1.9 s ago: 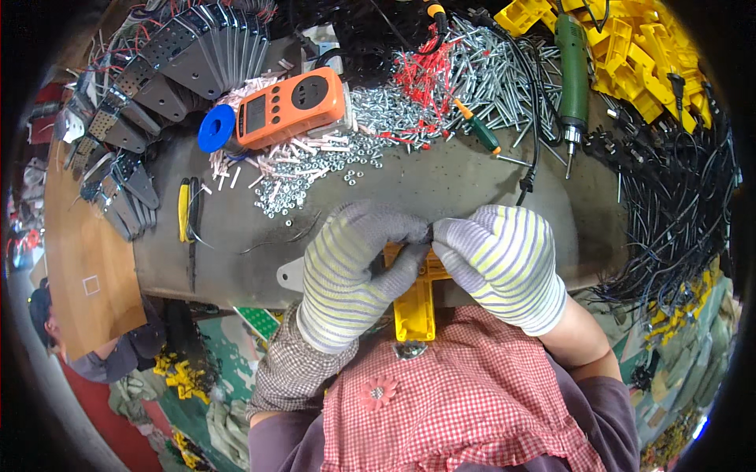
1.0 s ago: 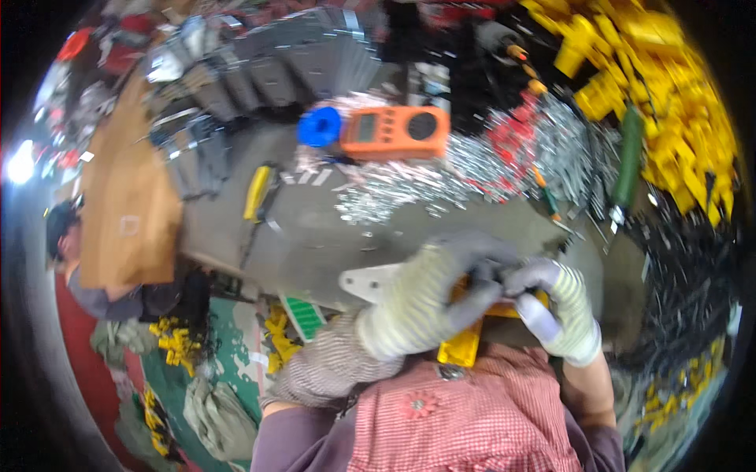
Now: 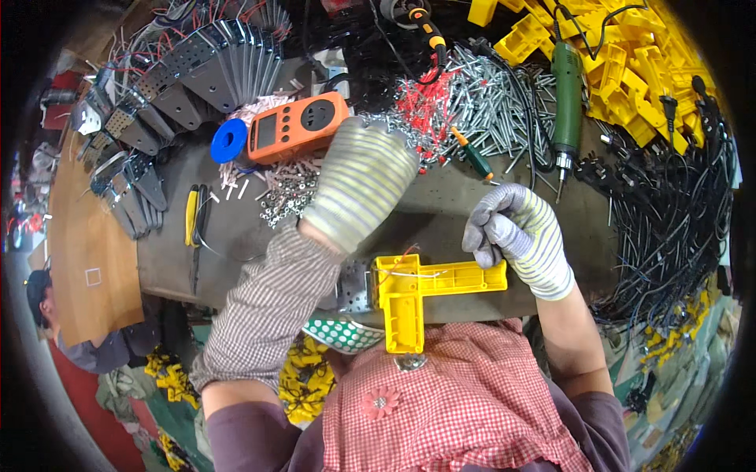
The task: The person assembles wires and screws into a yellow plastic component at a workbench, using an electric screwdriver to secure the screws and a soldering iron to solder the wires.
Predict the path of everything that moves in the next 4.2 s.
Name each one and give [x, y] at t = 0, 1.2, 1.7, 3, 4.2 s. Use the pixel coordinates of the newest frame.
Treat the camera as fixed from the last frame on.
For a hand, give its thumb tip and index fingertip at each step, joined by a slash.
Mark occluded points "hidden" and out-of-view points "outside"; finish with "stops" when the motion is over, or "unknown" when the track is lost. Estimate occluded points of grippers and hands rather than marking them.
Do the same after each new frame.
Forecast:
black power cord: [532, 179] [518, 171] [495, 206] [486, 210] hidden
red indicator wire: hidden [370, 257] [412, 273] [393, 271] hidden
left hand: [396, 164]/[395, 161] [367, 275]/[355, 269] [391, 283]/[387, 274] [399, 271]/[389, 261] [426, 281]/[422, 260]
right hand: [494, 218]/[481, 218] [431, 236]/[432, 225] [426, 280]/[429, 262] [423, 268]/[432, 258] [438, 271]/[428, 279]

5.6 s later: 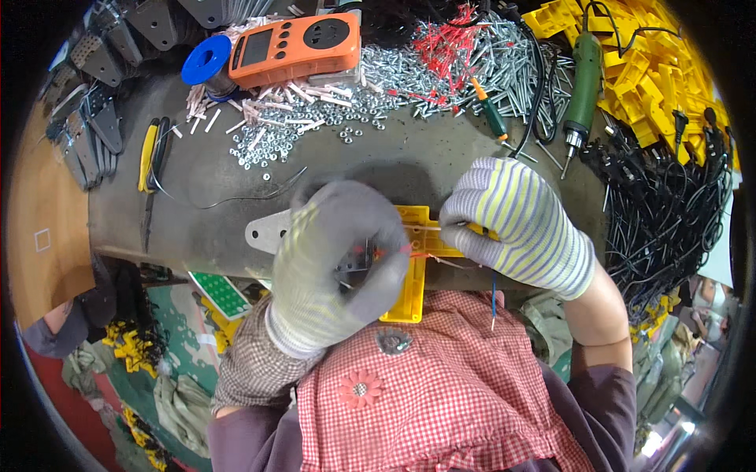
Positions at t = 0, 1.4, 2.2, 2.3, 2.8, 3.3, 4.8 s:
black power cord: [520, 149] [512, 154] [512, 165] [516, 165] [522, 164] [526, 160] [503, 186]
red indicator wire: [408, 253] hidden [399, 232] [396, 231] [401, 229] [407, 230] [397, 235]
thin silver solder wire: [230, 199] [230, 199] [230, 199] [230, 199] [230, 199] [230, 199] [176, 208]
left hand: [400, 257]/[396, 247] [437, 231]/[430, 214] [429, 234]/[430, 221] [424, 232]/[424, 216] [427, 232]/[426, 220] [428, 232]/[423, 220] [283, 184]/[272, 166]
right hand: [451, 238]/[453, 219] [458, 224]/[460, 214] [499, 291]/[499, 287] [484, 276]/[490, 266] [465, 229]/[472, 219] [467, 222]/[475, 215] outside

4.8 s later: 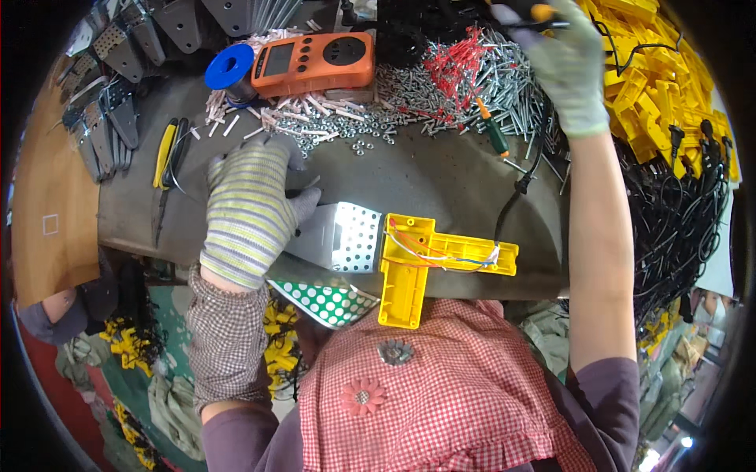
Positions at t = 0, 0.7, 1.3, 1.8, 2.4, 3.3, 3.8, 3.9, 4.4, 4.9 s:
black and orange soldering iron: [532, 14] [573, 157] [540, 160] [535, 163] [551, 150] [514, 170] [530, 165] [546, 160] outside [498, 17]
thin silver solder wire: [195, 199] [237, 199] [296, 201] [297, 201] [279, 214] [299, 213] [272, 192] stops
left hand: [303, 186]/[294, 168] [289, 176]/[287, 164] [414, 249]/[426, 238] [424, 258]/[434, 248] [382, 280]/[393, 227] [402, 282]/[419, 222] [366, 262]/[379, 220] [350, 219]/[362, 188] [331, 155]/[335, 130] [406, 234]/[427, 209]
right hand: [511, 15]/outside [607, 120]/[590, 109] [576, 112]/[552, 108] [569, 116]/[545, 110] [576, 111]/[558, 110] [535, 123]/[519, 122] [552, 120]/[536, 119] [573, 118]/[557, 116] [530, 29]/[535, 6] [513, 259]/[515, 238]

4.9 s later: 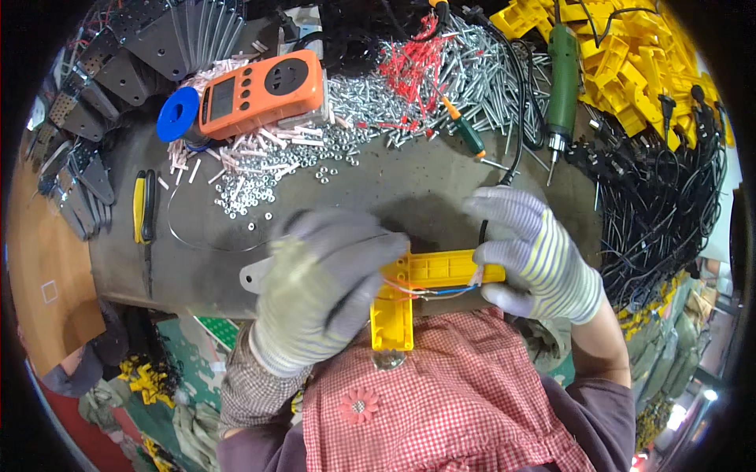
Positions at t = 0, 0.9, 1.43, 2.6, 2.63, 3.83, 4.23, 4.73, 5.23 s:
yellow housing half with perforated metal plate: [399, 280] [399, 280] [399, 280] [399, 280] [399, 280] [399, 280] [399, 280] [399, 280] [369, 268]
black power cord: [507, 178] [506, 197] [494, 203] [500, 195] [500, 195] [500, 195] [500, 195] [500, 195] [487, 183]
green and orange screwdriver: [465, 130] [465, 130] [465, 130] [566, 179] [593, 212] hidden hidden hidden [466, 135]
left hand: [372, 270]/[388, 242] [401, 298]/[398, 281] [398, 299]/[389, 280] [386, 286]/[390, 269] [386, 286]/[389, 269] [372, 248]/[371, 190] [484, 279]/[509, 190] [366, 337]/[381, 217] [324, 305]/[315, 231]
right hand: [494, 268]/[491, 249] [455, 277]/[452, 258] [440, 283]/[436, 266] [550, 189]/[560, 163] [583, 210]/[598, 185] [481, 269]/[479, 253] [454, 305]/[445, 282] [520, 235]/[520, 210] [514, 185]/[497, 171]

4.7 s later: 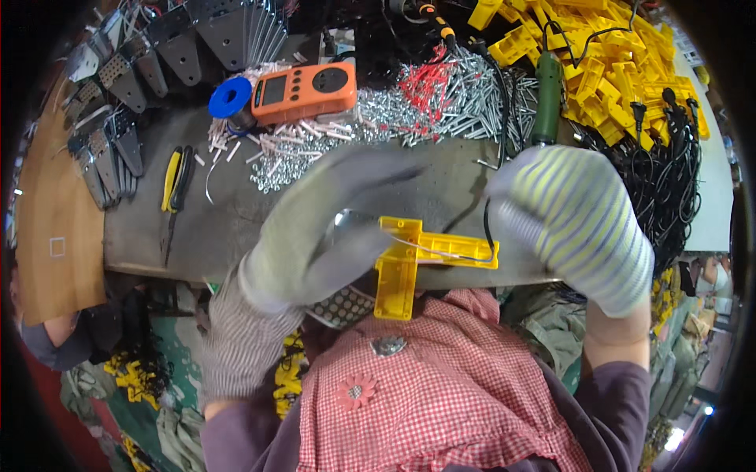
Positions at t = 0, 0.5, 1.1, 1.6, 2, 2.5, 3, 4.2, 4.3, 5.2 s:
yellow housing half with perforated metal plate: [405, 253] [386, 236] [395, 227] [398, 232] [384, 234] [383, 230] [381, 235] [387, 234] [391, 234] [380, 244]
yellow T-shaped housing cover: hidden hidden hidden hidden hidden hidden hidden [524, 238] [585, 226] [383, 241]
black power cord: [496, 171] [485, 178] [483, 221] [449, 224] [500, 214] [495, 211] [481, 221] stops
left hand: [393, 249]/[411, 161] [340, 272]/[343, 201] [408, 267]/[406, 243] [388, 244]/[396, 224] [378, 308]/[383, 282] [382, 303]/[387, 280] [383, 295]/[382, 275] [377, 301]/[380, 267] [376, 300]/[381, 269] [381, 307]/[396, 205]
right hand: [509, 197]/[508, 179] [508, 179]/[493, 165] [485, 234]/[491, 219] [464, 247]/[458, 228] [423, 248]/[414, 231] [409, 238]/[396, 222] [477, 104]/[470, 85] [553, 211]/[542, 192] [552, 219]/[535, 181] [414, 214]/[426, 206]

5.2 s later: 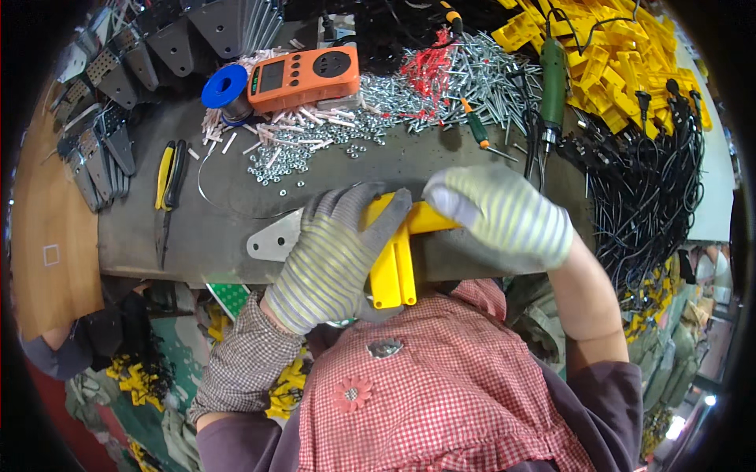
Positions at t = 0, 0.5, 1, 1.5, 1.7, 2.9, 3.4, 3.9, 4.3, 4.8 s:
yellow housing half with perforated metal plate: [390, 236] [398, 245] [358, 245] stops
long silver screw: hidden hidden hidden hidden hidden [437, 168] [414, 186] [412, 193] [409, 198] [407, 204]
long silver screw: hidden hidden hidden hidden hidden [437, 178] [450, 218] [420, 245] [417, 242] [414, 239]
left hand: [392, 301]/[406, 195] [409, 307]/[426, 215] [409, 320]/[411, 204] [420, 227]/[437, 163] [418, 201]/[439, 155] [446, 186]/[441, 158] [416, 191]/[425, 158] [427, 209]/[462, 193] [430, 208]/[430, 194] [364, 143]/[372, 123]
right hand: [424, 203]/[434, 195] [449, 198]/[464, 193] [517, 130]/[515, 130] [517, 134]/[519, 128] [522, 124]/[521, 121] [451, 200]/[454, 183] [473, 234]/[468, 211] [453, 257]/[441, 236] [455, 144]/[439, 132] [415, 109]/[413, 99]

